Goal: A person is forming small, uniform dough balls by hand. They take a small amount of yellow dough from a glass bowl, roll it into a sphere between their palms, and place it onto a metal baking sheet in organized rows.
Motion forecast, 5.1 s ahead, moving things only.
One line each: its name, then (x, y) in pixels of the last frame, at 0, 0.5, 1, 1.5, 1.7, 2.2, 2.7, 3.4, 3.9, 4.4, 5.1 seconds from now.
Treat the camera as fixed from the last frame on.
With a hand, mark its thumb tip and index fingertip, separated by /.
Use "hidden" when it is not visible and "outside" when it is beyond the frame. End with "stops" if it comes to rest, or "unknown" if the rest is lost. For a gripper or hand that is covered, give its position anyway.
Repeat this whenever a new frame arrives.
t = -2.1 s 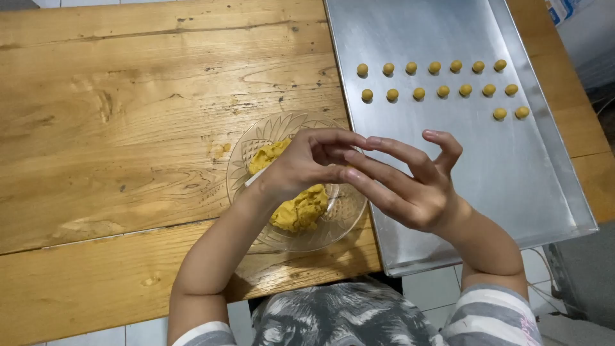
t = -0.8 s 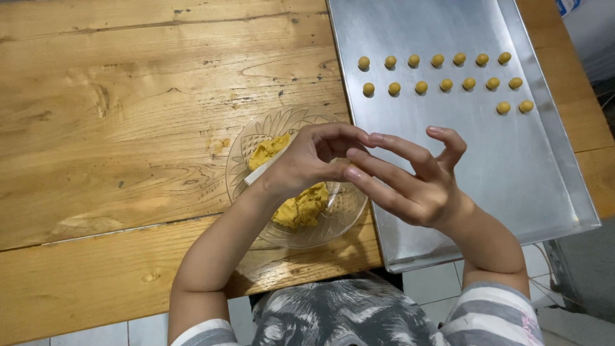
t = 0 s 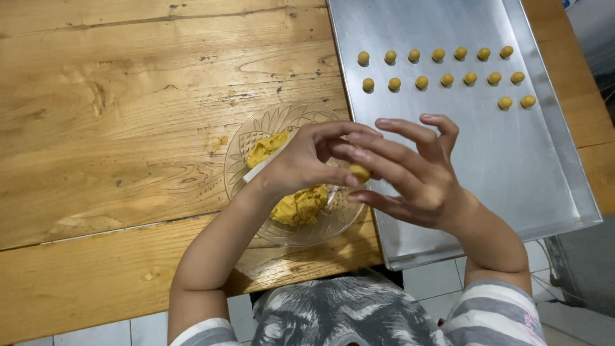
small yellow dough ball: (359, 173) (364, 194) (469, 110) (497, 95) (488, 103) (482, 104) (476, 104) stops
translucent white plastic spoon: (267, 161) (267, 161) (267, 161) (267, 161) (267, 161) (267, 161) (271, 153) (276, 141) (259, 113) (248, 107) (276, 139)
small piece of yellow dough: hidden hidden hidden hidden hidden hidden hidden hidden hidden (322, 180) (345, 157)
left hand: (361, 192)/(379, 138) (364, 212)/(387, 144) (372, 194)/(389, 129) (380, 190)/(391, 137) (379, 192)/(391, 138) (378, 187)/(389, 134) (338, 165)/(346, 130) (265, 160)/(265, 151) (243, 151)/(251, 142) (234, 146)/(244, 137) (261, 164)/(276, 157)
right hand: (346, 193)/(349, 155) (366, 218)/(350, 186) (456, 124)/(468, 98) (491, 101)/(498, 90) (483, 108)/(488, 102) (485, 111)/(488, 93) (491, 103)/(497, 84) (314, 187)/(308, 182) (318, 193)/(316, 189) (324, 178)/(307, 166) (344, 157)/(332, 153)

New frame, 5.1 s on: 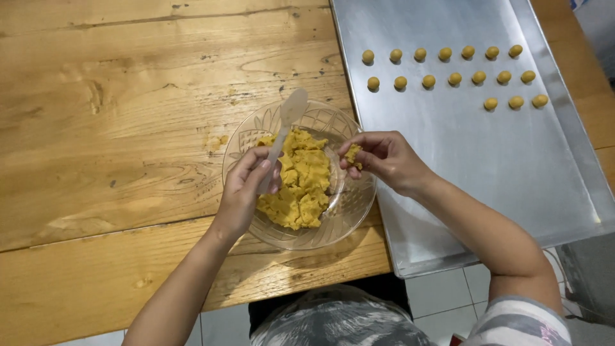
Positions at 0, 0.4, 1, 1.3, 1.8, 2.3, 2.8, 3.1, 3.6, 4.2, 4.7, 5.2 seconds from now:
small piece of yellow dough: (354, 156) (347, 141) (359, 145) (354, 137) (356, 138) (362, 140) (364, 140) (365, 140) hidden hidden (331, 151) (348, 156)
right hand: (353, 155)/(340, 151) (356, 151)/(332, 127) (360, 149)/(345, 145) (363, 137)/(341, 131) (368, 143)/(345, 128) (356, 143)/(347, 141) (360, 132)/(346, 138) (360, 141)/(347, 136) (333, 150)/(322, 137) (330, 148)/(323, 145) (333, 157)/(322, 148) (351, 145)/(339, 154)

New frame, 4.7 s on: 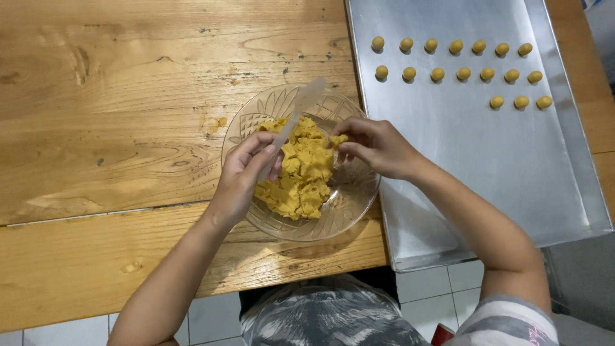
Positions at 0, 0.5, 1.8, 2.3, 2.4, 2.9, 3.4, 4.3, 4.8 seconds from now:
small piece of yellow dough: (338, 141) (356, 148) (364, 150) (372, 139) (370, 140) (370, 142) (374, 146) (377, 143) (372, 149)
right hand: (340, 148)/(329, 137) (361, 136)/(347, 145) (363, 148)/(348, 152) (363, 146)/(358, 131) (361, 148)/(356, 140) (360, 141)/(354, 144) (347, 161)/(364, 156) (369, 139)/(354, 121) (394, 127)/(393, 175)

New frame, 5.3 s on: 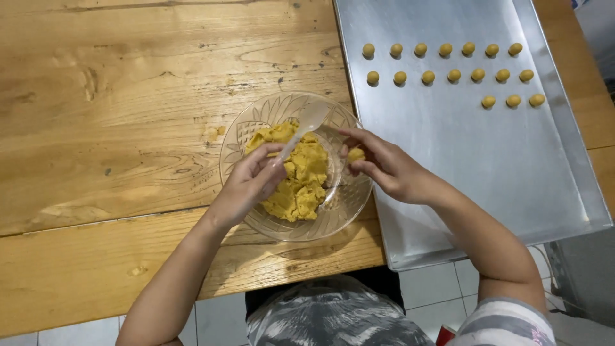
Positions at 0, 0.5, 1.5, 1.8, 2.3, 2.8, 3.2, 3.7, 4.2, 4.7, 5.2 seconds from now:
translucent white plastic spoon: (293, 141) (301, 148) (310, 168) (309, 176) (310, 177) (313, 187) (314, 183) (316, 181) (316, 178) (314, 161) (313, 165)
small piece of yellow dough: (356, 155) (356, 150) (355, 147) (339, 161) (341, 155) (348, 165) (346, 161) (344, 162) (344, 157) (339, 140) (337, 144)
left hand: (276, 163)/(291, 148) (283, 167)/(297, 156) (291, 181)/(307, 174) (293, 186)/(309, 180) (297, 191)/(311, 182) (304, 201)/(316, 188) (304, 195)/(313, 181) (304, 197)/(314, 182) (304, 195)/(314, 180) (294, 181)/(309, 169) (297, 185)/(312, 173)
right hand: (357, 160)/(339, 130) (353, 157)/(340, 142) (353, 155)/(345, 138) (343, 161)/(333, 151) (343, 164)/(331, 135) (340, 169)/(330, 162) (342, 162)/(330, 156) (348, 153)/(332, 146) (348, 145)/(345, 145) (355, 131)/(342, 128) (348, 141)/(343, 125)

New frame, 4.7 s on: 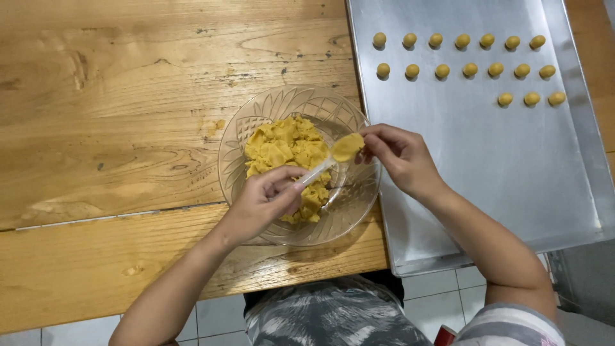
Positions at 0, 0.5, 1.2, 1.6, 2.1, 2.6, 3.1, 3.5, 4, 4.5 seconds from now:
translucent white plastic spoon: (320, 168) (319, 172) (311, 164) (313, 163) (323, 185) (285, 148) (263, 213) stops
small piece of yellow dough: (348, 147) (346, 152) (337, 137) (340, 136) (353, 155) (379, 136) hidden hidden hidden hidden
left hand: (299, 190)/(315, 176) (302, 194)/(317, 181) (294, 184)/(309, 169) (296, 183)/(309, 169) (314, 211)/(325, 189) (277, 171)/(274, 154) (397, 143)/(405, 76) (321, 102)/(362, 100) (285, 91)/(351, 47) (305, 153)/(365, 87)
right hand: (366, 137)/(351, 133) (357, 149)/(353, 132) (353, 157)/(344, 149) (344, 161)/(333, 157) (344, 164)/(354, 142) (376, 143)/(379, 115) (340, 153)/(368, 152) (320, 277)/(338, 170) (282, 234)/(228, 138) (297, 213)/(232, 129)

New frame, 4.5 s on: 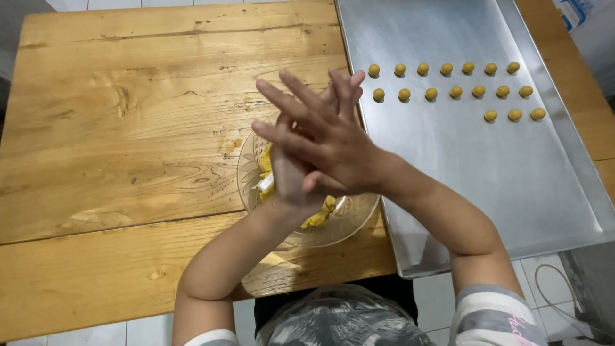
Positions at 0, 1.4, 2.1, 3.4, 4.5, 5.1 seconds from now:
left hand: (311, 145)/(356, 97) (323, 115)/(355, 88) (323, 117)/(355, 91) (343, 131)/(373, 107) (314, 109)/(352, 96) (300, 104)/(345, 92)
right hand: (305, 190)/(254, 128) (313, 182)/(271, 106) (312, 199)/(271, 121) (316, 194)/(270, 122) (316, 202)/(272, 120) (320, 172)/(310, 150)

